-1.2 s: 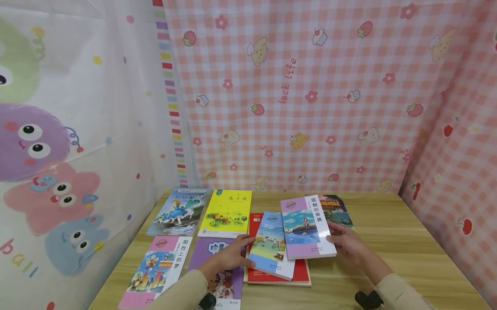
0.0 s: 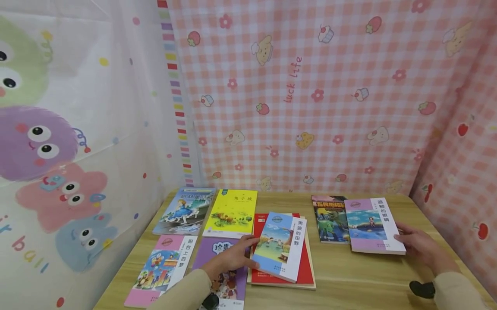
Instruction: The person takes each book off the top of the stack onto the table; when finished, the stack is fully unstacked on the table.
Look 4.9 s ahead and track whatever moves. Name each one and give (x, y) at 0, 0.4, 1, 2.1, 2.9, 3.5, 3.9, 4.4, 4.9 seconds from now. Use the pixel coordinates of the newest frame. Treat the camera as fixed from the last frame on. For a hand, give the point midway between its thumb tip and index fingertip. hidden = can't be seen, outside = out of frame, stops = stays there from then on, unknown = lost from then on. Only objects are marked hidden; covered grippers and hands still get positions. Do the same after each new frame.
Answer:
light blue book with field cover: (280, 246) (280, 246) (280, 246) (280, 246) (285, 249) (288, 249) (293, 253) (297, 255) (313, 256)

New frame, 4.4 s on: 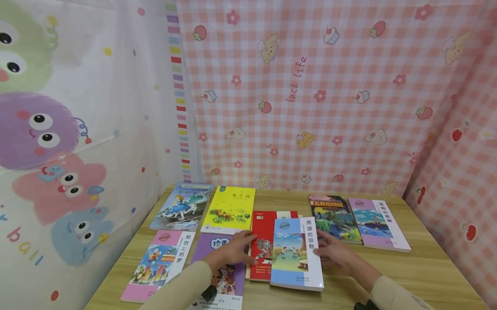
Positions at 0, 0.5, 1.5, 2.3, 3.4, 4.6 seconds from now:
light blue book with field cover: (297, 252) (312, 253) (346, 276) (341, 275) stops
right hand: (310, 236) (323, 235) (355, 258) (361, 250) (305, 232) (296, 230)

